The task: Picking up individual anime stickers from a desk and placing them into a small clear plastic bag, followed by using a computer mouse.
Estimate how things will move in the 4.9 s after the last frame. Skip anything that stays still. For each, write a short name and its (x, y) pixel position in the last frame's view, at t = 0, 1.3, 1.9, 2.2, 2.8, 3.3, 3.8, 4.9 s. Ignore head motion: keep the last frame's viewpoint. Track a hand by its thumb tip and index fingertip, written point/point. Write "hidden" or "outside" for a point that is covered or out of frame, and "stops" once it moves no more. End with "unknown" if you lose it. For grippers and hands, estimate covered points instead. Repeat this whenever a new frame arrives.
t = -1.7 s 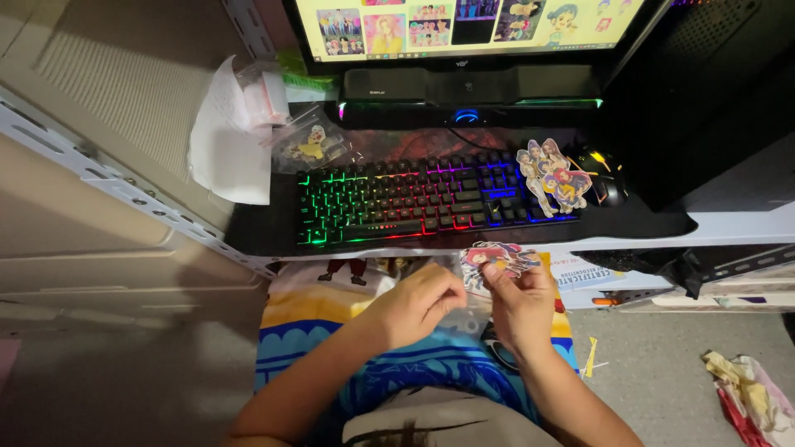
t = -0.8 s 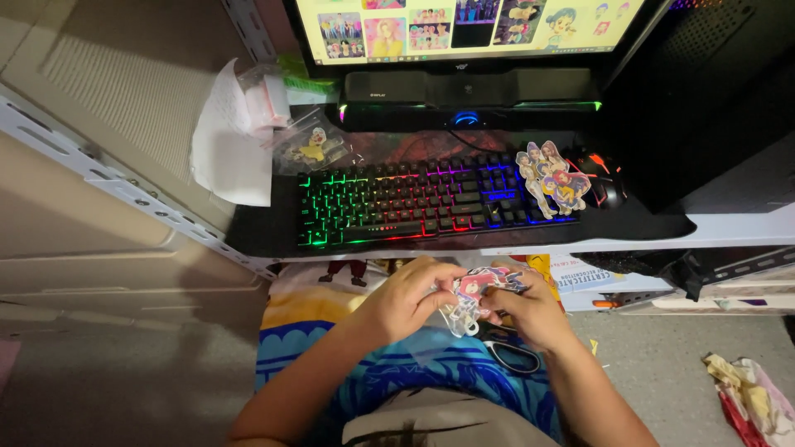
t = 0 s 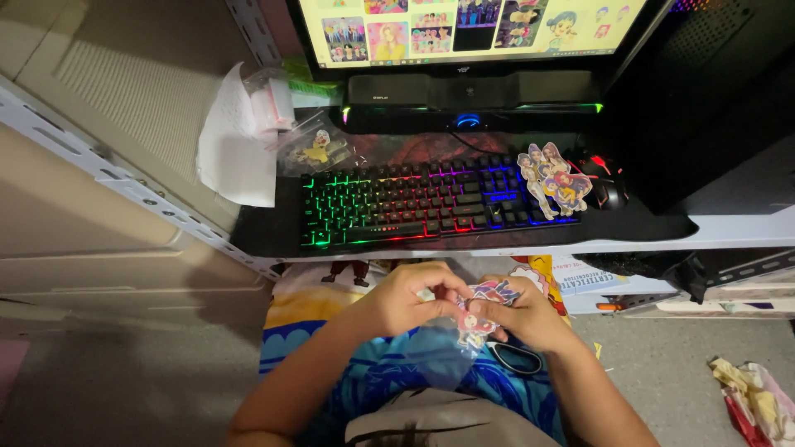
stack of pink anime stickers: (479, 305) (464, 298) (457, 287) (453, 283) (454, 276) (452, 267) (451, 258) (451, 196)
small clear plastic bag: (447, 350) (434, 311) (425, 289) (420, 274) (426, 271) (436, 268) (446, 259) (442, 198)
left hand: (467, 316)/(468, 298) (436, 273)/(440, 275) (443, 294)/(426, 271) (426, 284)/(423, 285) (435, 288)/(432, 257) (433, 278)/(430, 241) (443, 268)/(434, 236) (439, 211)/(429, 161)
right hand: (470, 308)/(474, 311) (456, 298)/(463, 302) (452, 283)/(460, 294) (451, 280)/(454, 293) (451, 274)/(443, 261) (447, 267)/(446, 256) (455, 230)/(427, 235) (451, 196)/(449, 209)

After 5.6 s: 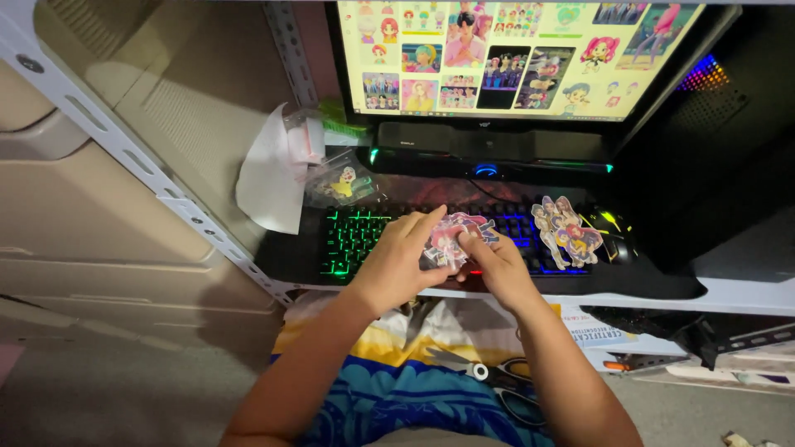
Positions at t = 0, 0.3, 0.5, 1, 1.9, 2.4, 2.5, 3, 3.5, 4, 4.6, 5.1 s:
stack of pink anime stickers: (457, 240) (456, 240) (456, 240) (463, 245) (448, 257) (444, 256) (444, 257) (442, 259) (444, 265) (434, 271) (426, 281) (428, 270)
small clear plastic bag: (446, 242) (446, 242) (446, 243) (454, 249) (445, 260) (442, 259) (442, 260) (439, 261) (441, 266) (432, 274) (425, 285) (429, 277)
left hand: (449, 274)/(443, 209) (455, 274)/(440, 210) (454, 277)/(438, 212) (461, 281)/(459, 221) (450, 292)/(441, 227) (455, 285)/(433, 236) (458, 287)/(435, 239) (457, 286)/(431, 233) (453, 292)/(434, 229) (419, 258)/(422, 243) (425, 255)/(422, 237) (440, 286)/(430, 241)
right hand: (463, 240)/(462, 260) (461, 237)/(464, 258) (459, 238)/(462, 259) (445, 264)/(452, 239) (457, 250)/(456, 230) (451, 285)/(455, 229) (448, 285)/(454, 230) (453, 280)/(458, 234) (453, 264)/(449, 243) (452, 267)/(445, 249) (437, 283)/(430, 264) (437, 270)/(442, 259)

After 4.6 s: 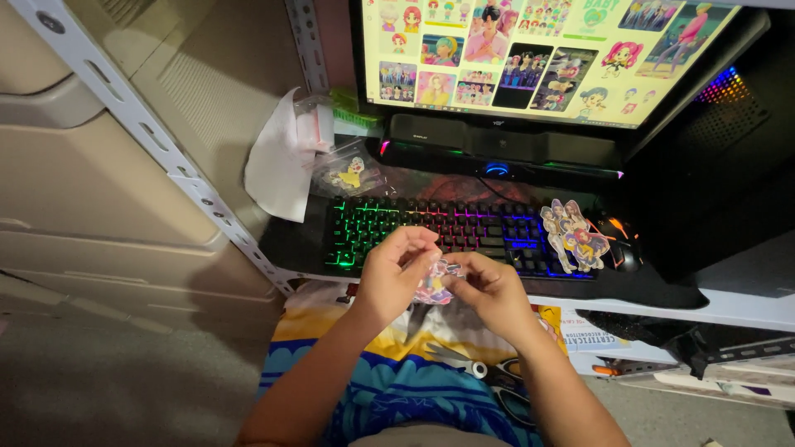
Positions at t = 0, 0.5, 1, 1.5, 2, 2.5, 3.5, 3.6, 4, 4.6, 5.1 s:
stack of pink anime stickers: (436, 281) (438, 270) (437, 294) (436, 265) (442, 285) (439, 296) (448, 290) (448, 291) (453, 306) (463, 335) (446, 334)
small clear plastic bag: (435, 284) (438, 276) (437, 299) (436, 270) (443, 289) (441, 301) (449, 296) (449, 297) (454, 311) (463, 340) (449, 332)
left hand: (437, 254)/(435, 236) (450, 286)/(443, 241) (426, 269)/(434, 249) (409, 253)/(421, 240) (438, 261)/(443, 254) (441, 266)/(444, 267) (454, 273)/(453, 274) (457, 273)/(454, 273) (463, 277)/(458, 277) (468, 299)/(461, 302) (470, 309)/(451, 314)
right hand: (446, 284)/(441, 264) (446, 270)/(452, 259) (443, 275)/(444, 266) (459, 273)/(459, 267) (463, 277)/(460, 282) (453, 279)/(454, 276) (462, 276)/(464, 261) (459, 279)/(458, 261) (464, 283)/(463, 285) (481, 293)/(472, 285) (470, 320)/(465, 320)

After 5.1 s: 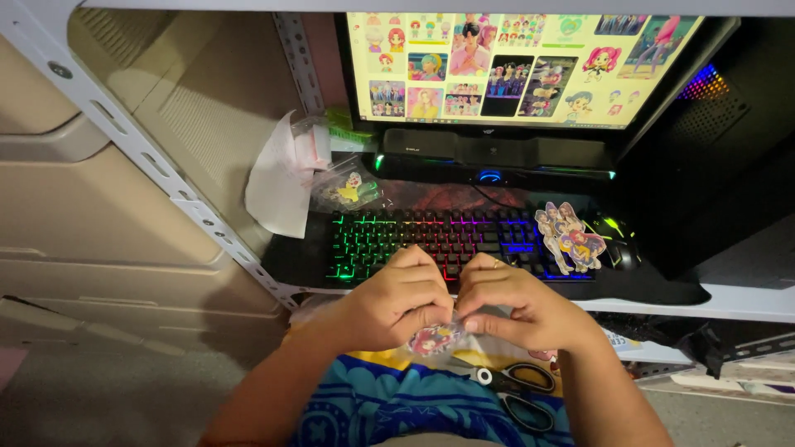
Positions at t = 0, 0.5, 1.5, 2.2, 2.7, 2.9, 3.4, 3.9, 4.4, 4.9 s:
stack of pink anime stickers: (436, 338) (464, 331) (460, 290) (450, 310) (444, 313) (428, 307) (387, 292) (344, 277) (336, 233) (329, 198)
small clear plastic bag: (439, 337) (468, 327) (458, 287) (449, 309) (444, 312) (446, 297) (444, 300) (347, 269) (323, 201) (331, 178)
left hand: (457, 313)/(440, 318) (434, 305)/(435, 272) (452, 302)/(446, 247) (450, 289)/(447, 288) (437, 289)/(437, 287) (437, 290)/(439, 289) (436, 291)/(437, 296) (313, 239)/(317, 242) (377, 171)/(373, 145) (576, 232)/(554, 187)
right hand: (459, 324)/(455, 324) (507, 316)/(511, 317) (471, 303)/(477, 302) (454, 294)/(453, 268) (466, 297)/(468, 295) (457, 301)/(453, 293) (444, 299)/(449, 300) (566, 273)/(566, 272) (592, 270)/(597, 270) (580, 265)/(589, 266)

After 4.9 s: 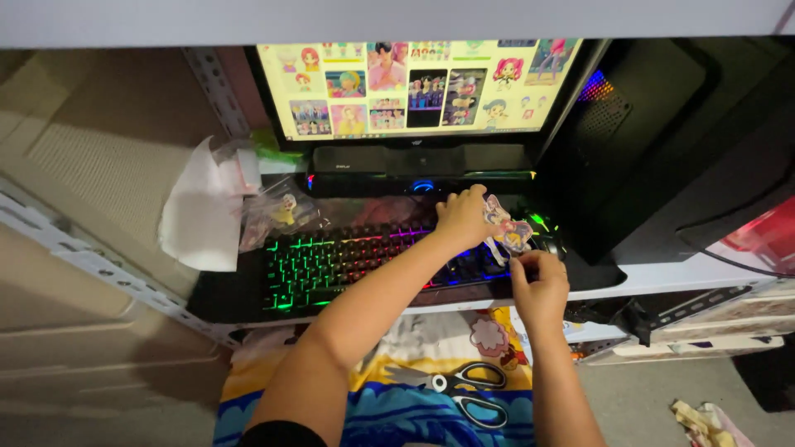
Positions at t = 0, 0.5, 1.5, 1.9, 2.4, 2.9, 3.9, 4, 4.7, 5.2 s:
pile of anime figure stickers: (504, 230) (364, 236) (225, 221) (240, 230) (244, 236) stops
black rainbow backlit keyboard: (393, 262) (398, 261) (401, 243) stops
left hand: (506, 231)/(483, 190) (366, 234)/(357, 217) (222, 212)/(221, 221) (235, 227)/(227, 242) (240, 234)/(218, 230) (240, 234)/(230, 237) (242, 233)/(231, 237) (241, 233)/(232, 238) (243, 234)/(233, 238) (242, 234)/(224, 232)
right hand: (513, 262)/(520, 262) (538, 253)/(542, 249) (537, 252)/(551, 222) (527, 245)/(537, 216) (528, 239)/(533, 215) (532, 237)/(541, 213) (530, 243)/(535, 218) (530, 243)/(534, 218) (533, 243)/(537, 218) (531, 243)/(541, 215)

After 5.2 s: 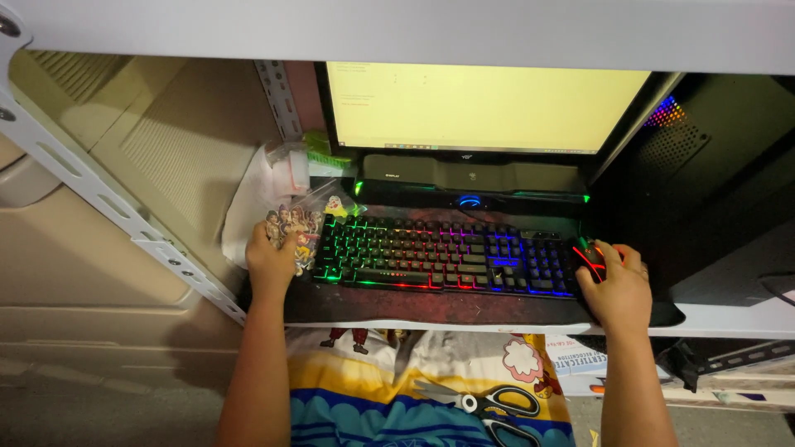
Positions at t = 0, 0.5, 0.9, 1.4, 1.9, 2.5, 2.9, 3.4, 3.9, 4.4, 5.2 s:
left hand: (293, 233)/(275, 229) (292, 230)/(268, 211) (370, 292)/(336, 253) (370, 291)/(340, 256) (369, 291)/(341, 256) (338, 281)/(351, 246) (337, 284)/(354, 250) (340, 289)/(340, 256) stops

